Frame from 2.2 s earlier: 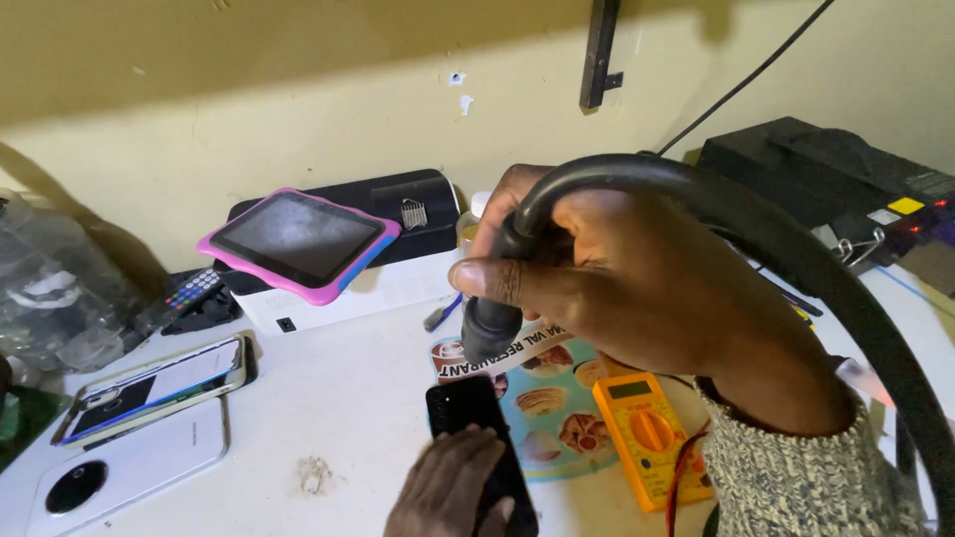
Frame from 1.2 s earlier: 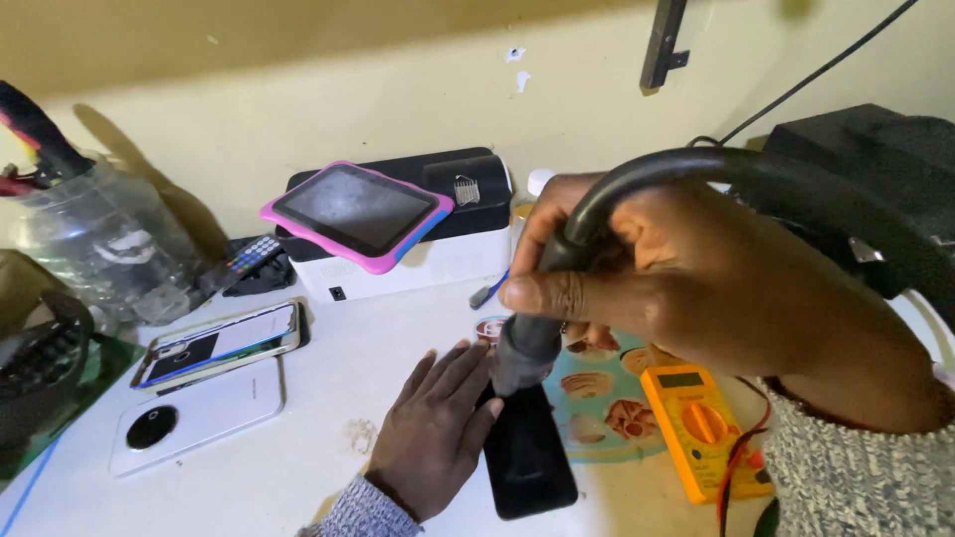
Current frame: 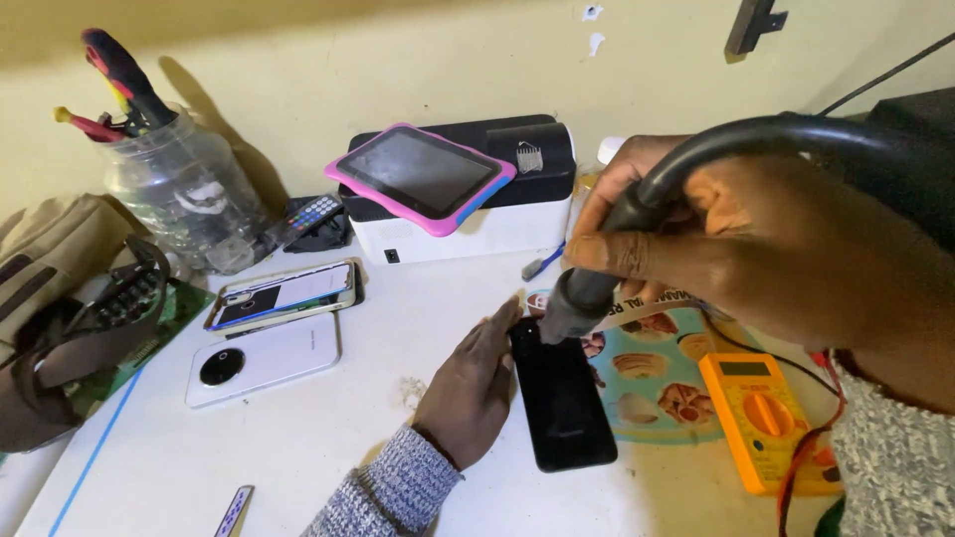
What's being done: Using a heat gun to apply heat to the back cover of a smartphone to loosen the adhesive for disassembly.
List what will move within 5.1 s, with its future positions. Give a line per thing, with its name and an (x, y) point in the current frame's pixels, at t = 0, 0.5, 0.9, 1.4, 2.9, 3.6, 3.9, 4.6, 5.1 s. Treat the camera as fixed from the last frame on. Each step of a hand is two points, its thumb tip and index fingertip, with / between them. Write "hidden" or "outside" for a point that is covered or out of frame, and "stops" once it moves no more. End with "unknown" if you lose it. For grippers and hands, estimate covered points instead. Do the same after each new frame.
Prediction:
black heat gun with hose: (604, 258) (594, 250) (645, 254) (640, 303) (584, 246) (659, 308) (610, 331) (606, 351) (593, 255)
right hand: (576, 254)/(587, 269) (569, 244)/(576, 260) (612, 228)/(633, 245) (606, 281)/(617, 296) (563, 239)/(569, 256) (622, 286)/(632, 295) (573, 315)/(588, 329) (570, 341)/(579, 354) (568, 248)/(578, 262)

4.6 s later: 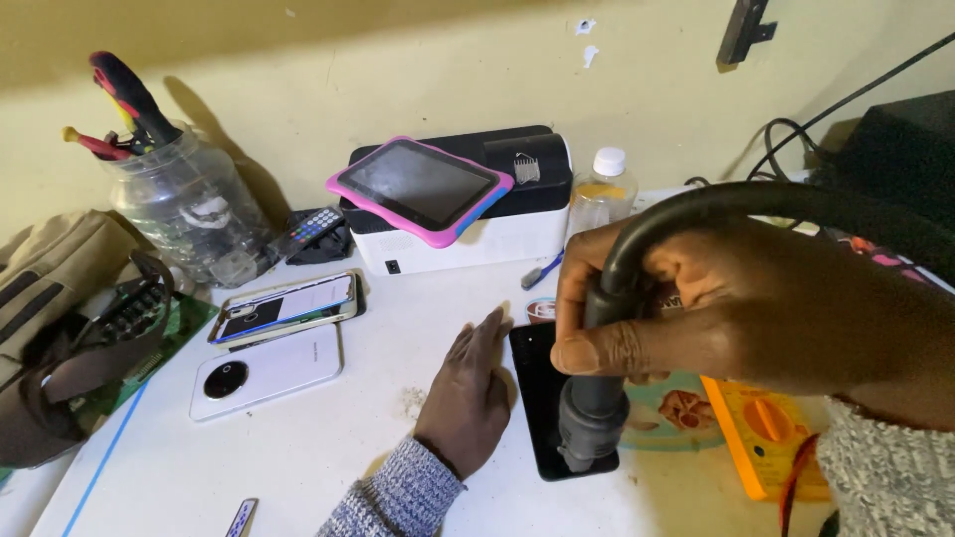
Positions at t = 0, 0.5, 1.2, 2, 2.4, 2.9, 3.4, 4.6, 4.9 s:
black heat gun with hose: (601, 358) (587, 264) (577, 269) (611, 239) (636, 305) (567, 355) (612, 356) (580, 339) (576, 270)
right hand: (566, 349)/(575, 362) (563, 257)/(573, 270) (554, 260)/(559, 278) (592, 220)/(611, 236) (599, 289)/(616, 309) (539, 361)/(539, 362) (569, 344)/(593, 363) (549, 337)/(555, 343) (556, 268)/(565, 284)

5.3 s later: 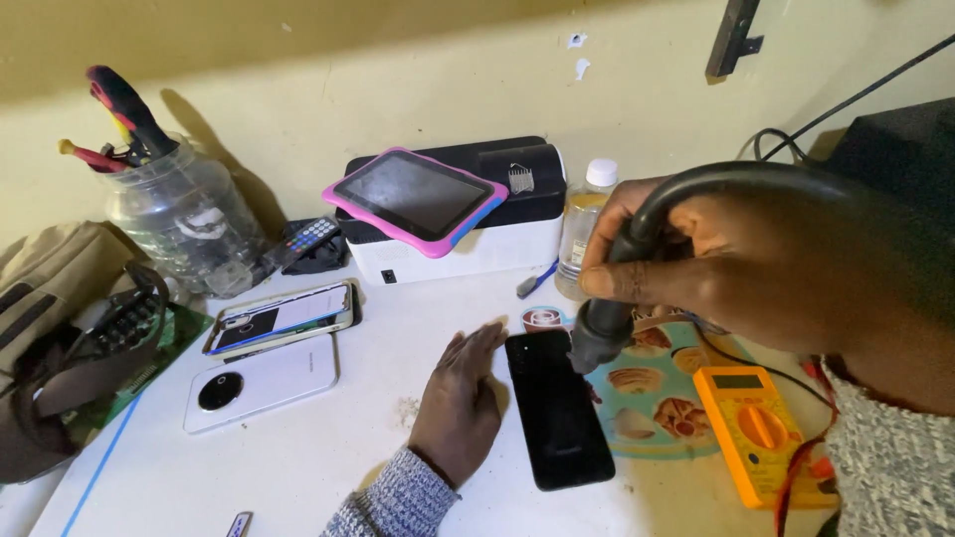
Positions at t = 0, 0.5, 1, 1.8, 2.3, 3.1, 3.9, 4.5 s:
black heat gun with hose: (615, 291) (610, 345) (575, 304) (601, 268) (605, 277) (595, 271) (605, 290) (606, 276)
tablet in pink case: (415, 195) (415, 195) (415, 195) (415, 195) (415, 195) (415, 186) (316, 155) (380, 182)
left hand: (482, 386)/(503, 323) (482, 383)/(505, 324) (487, 381)/(516, 326) (508, 373)/(521, 325) (502, 380)/(509, 320) (420, 218)/(436, 218) (267, 189)/(297, 174) (356, 220)/(364, 225)
right hand: (581, 279)/(606, 293) (576, 332)/(580, 350) (549, 309)/(557, 318) (580, 257)/(594, 276) (566, 270)/(591, 289) (564, 262)/(586, 287) (589, 264)/(584, 288) (589, 247)/(589, 274)

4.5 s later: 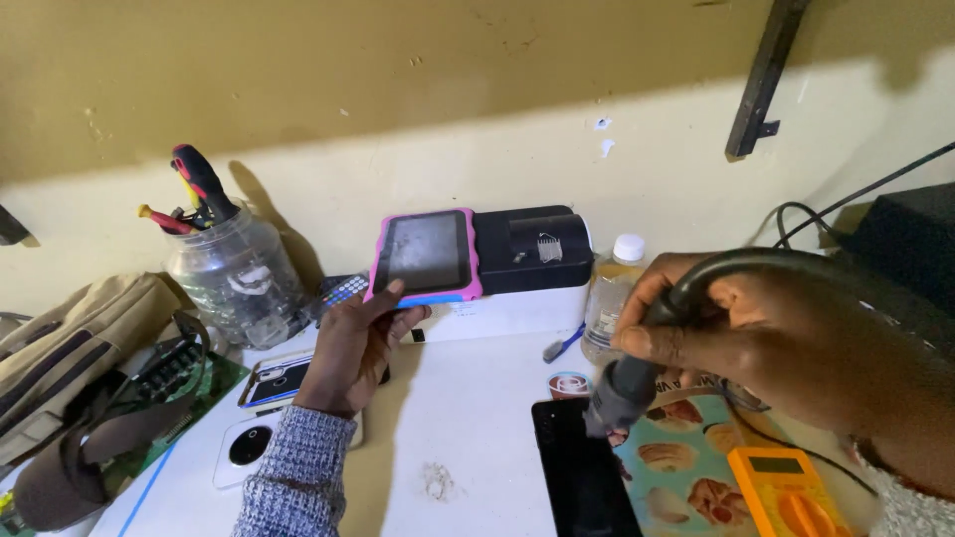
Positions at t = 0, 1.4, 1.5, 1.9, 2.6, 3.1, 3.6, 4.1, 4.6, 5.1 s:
black heat gun with hose: (642, 358) (581, 358) (595, 355) (588, 357) (605, 407) (602, 409) (612, 368) (632, 364) stops
left hand: (395, 285)/(403, 290) (511, 428)/(540, 388) (510, 428)/(541, 388) (510, 428)/(541, 391) (512, 428)/(542, 392) (515, 429)/(542, 392) (376, 379)/(409, 341) (329, 400)/(318, 317) (323, 410)/(317, 322) (308, 400)/(298, 332)
right hand: (625, 331)/(624, 354) (568, 352)/(576, 369) (578, 346)/(586, 366) (576, 351)/(579, 371) (583, 391)/(596, 413) (580, 386)/(594, 411) (595, 360)/(598, 387) (628, 361)/(621, 379) (629, 351)/(620, 361) (626, 350)/(615, 348)

